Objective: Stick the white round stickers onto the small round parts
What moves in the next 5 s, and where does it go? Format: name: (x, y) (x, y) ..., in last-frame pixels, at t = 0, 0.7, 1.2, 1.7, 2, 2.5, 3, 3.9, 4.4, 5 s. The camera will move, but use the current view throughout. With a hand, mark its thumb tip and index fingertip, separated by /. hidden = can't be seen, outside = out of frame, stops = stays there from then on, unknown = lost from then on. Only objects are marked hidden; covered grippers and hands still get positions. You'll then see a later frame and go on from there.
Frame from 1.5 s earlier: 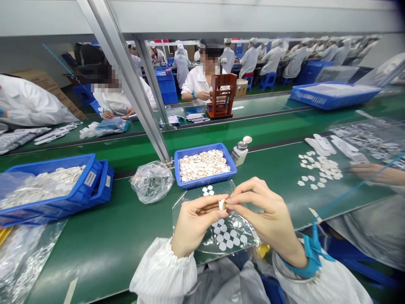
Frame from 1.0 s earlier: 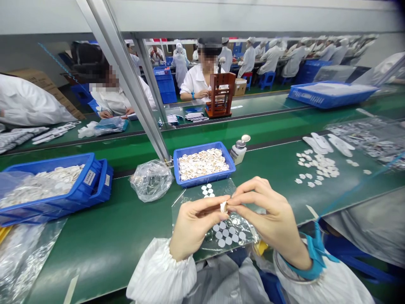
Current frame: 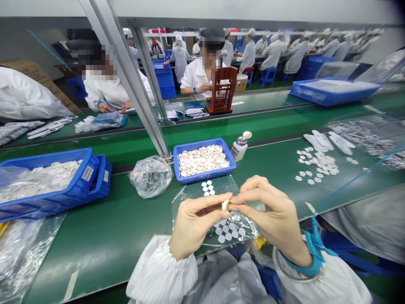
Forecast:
small round white plastic part: (225, 204) (227, 209) (225, 204) (218, 200) (215, 200) (200, 201) (193, 205) (206, 193) (214, 200) (218, 213)
white round sticker: hidden hidden hidden hidden hidden (225, 207) (225, 201) (208, 226) (228, 215) (224, 215)
left hand: (233, 214)/(232, 197) (234, 215)/(234, 199) (231, 209)/(230, 196) (222, 205)/(223, 194) (215, 198)/(224, 199) (199, 200)/(206, 201) (191, 202)/(199, 204) (200, 188)/(214, 192) (210, 193)/(223, 202) (216, 209)/(229, 213)
right hand: (230, 204)/(233, 205) (230, 203)/(236, 208) (240, 205)/(244, 213) (288, 232)/(284, 236) (275, 217)/(277, 221) (226, 209)/(224, 204) (226, 201)/(224, 205) (207, 231)/(209, 219) (226, 220)/(227, 212) (224, 220)/(222, 214)

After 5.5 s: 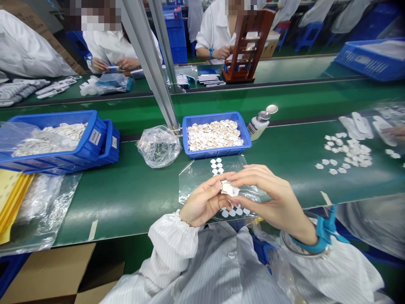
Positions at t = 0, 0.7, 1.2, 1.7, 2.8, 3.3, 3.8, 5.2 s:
small round white plastic part: (225, 186) (223, 186) (222, 186) (222, 187) (223, 193) (226, 194) (227, 199) (229, 204)
white round sticker: (233, 191) (227, 189) (225, 189) (223, 188) (225, 194) (228, 195) (229, 201) (230, 203)
left hand: (223, 182)/(235, 176) (220, 184)/(231, 181) (222, 186)/(231, 181) (221, 186)/(228, 187) (224, 191)/(230, 195) (228, 193)/(233, 201) (228, 200)/(234, 207) (229, 205)/(237, 205)
right hand: (232, 197)/(231, 189) (228, 193)/(224, 187) (226, 190)/(223, 186) (224, 190)/(221, 186) (224, 194)/(223, 192) (229, 197)/(227, 195) (232, 200)/(229, 201) (230, 211)/(231, 202)

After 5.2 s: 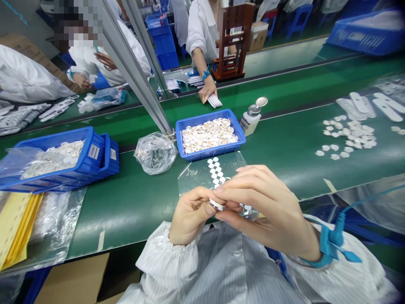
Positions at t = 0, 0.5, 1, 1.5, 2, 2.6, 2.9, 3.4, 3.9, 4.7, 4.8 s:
small round white plastic part: (216, 204) (217, 212) (220, 185) (225, 187) (221, 187) (221, 192) (219, 191) (218, 193) (220, 193) (214, 187) (213, 187)
white round sticker: (216, 203) (217, 212) (221, 186) (226, 188) (222, 188) (222, 192) (219, 191) (219, 192) (221, 193) (220, 196) (221, 196)
left hand: (216, 205)/(222, 204) (216, 213)/(222, 212) (224, 189)/(222, 172) (219, 188)/(225, 174) (222, 189)/(222, 175) (227, 197)/(219, 181) (222, 197)/(217, 185) (223, 199)/(220, 192) (225, 199)/(220, 189) (215, 188)/(211, 180) (214, 187)/(210, 179)
right hand: (218, 211)/(217, 202) (222, 213)/(219, 210) (224, 192)/(218, 181) (222, 195)/(224, 185) (225, 192)/(219, 187) (231, 189)/(218, 192) (228, 195)/(218, 187) (226, 195)/(217, 192) (228, 193)/(218, 192) (225, 187)/(215, 187) (227, 186)/(217, 186)

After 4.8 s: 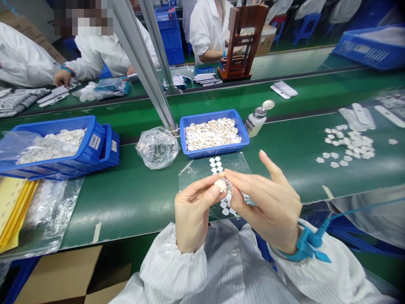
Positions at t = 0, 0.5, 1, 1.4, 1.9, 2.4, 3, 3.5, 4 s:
small round white plastic part: (220, 185) (209, 167) (218, 169) (218, 172) (219, 185) (222, 189) (223, 189) (227, 182) (229, 181)
white round sticker: (228, 194) (216, 197) (205, 203) (207, 207) (226, 189) (225, 190) (225, 190) (228, 182) (230, 182)
left hand: (222, 185)/(218, 176) (204, 168)/(204, 164) (211, 166)/(214, 165) (212, 168)/(213, 167) (216, 179)/(221, 176) (221, 183)/(225, 179) (223, 184)/(225, 180) (225, 181)/(228, 173) (228, 184)/(232, 172)
right hand: (234, 184)/(224, 184) (222, 192)/(213, 190) (213, 206)/(203, 199) (209, 207)/(204, 202) (224, 194)/(225, 185) (222, 194)/(222, 186) (223, 191)/(224, 188) (225, 184)/(227, 179) (229, 182)/(229, 178)

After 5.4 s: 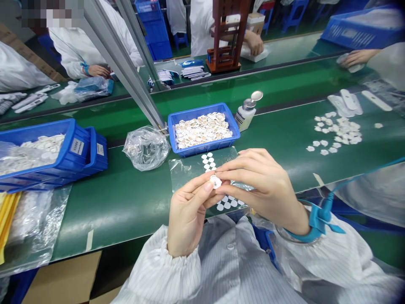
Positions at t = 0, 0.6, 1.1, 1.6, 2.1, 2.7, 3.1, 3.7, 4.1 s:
small round white plastic part: (215, 182) (215, 183) (218, 180) (219, 182) (275, 155) (305, 156) stops
white round sticker: (216, 182) (215, 183) (218, 180) (219, 182) (275, 155) (305, 156) stops
small round white plastic part: hidden hidden hidden hidden hidden hidden (196, 124) (211, 170) (206, 179)
left hand: (215, 180)/(216, 172) (219, 182)/(215, 175) (215, 175)/(221, 171) (214, 178)/(220, 170) (224, 176)/(225, 169) (209, 127)/(206, 126) (200, 124)/(199, 123) (208, 168)/(213, 163) (208, 182)/(208, 170)
right hand: (217, 185)/(218, 182) (218, 188)/(218, 185) (222, 183)/(216, 173) (220, 189)/(217, 173) (273, 156)/(274, 158) (282, 155)/(283, 150) (274, 154)/(274, 148) (209, 174)/(204, 164) (213, 178)/(210, 179)

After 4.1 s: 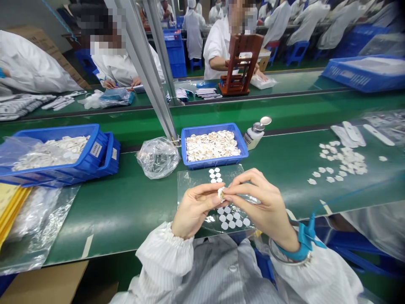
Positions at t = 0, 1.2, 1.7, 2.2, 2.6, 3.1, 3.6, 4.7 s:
small round white plastic part: (221, 194) (224, 208) (224, 207) (227, 203) (228, 205) (231, 207) (232, 206) (235, 204)
left hand: (223, 197)/(223, 185) (228, 214)/(227, 203) (229, 214)/(227, 201) (231, 208)/(230, 197) (232, 211)/(232, 199) (235, 213)/(235, 201) (237, 213)/(238, 200) (240, 207)/(236, 197)
right hand: (227, 194)/(225, 194) (228, 204)/(231, 207) (229, 203)/(232, 206) (232, 200)/(235, 204) (235, 200)/(236, 204) (236, 203)/(237, 208) (238, 202)/(240, 205) (240, 205)/(240, 204)

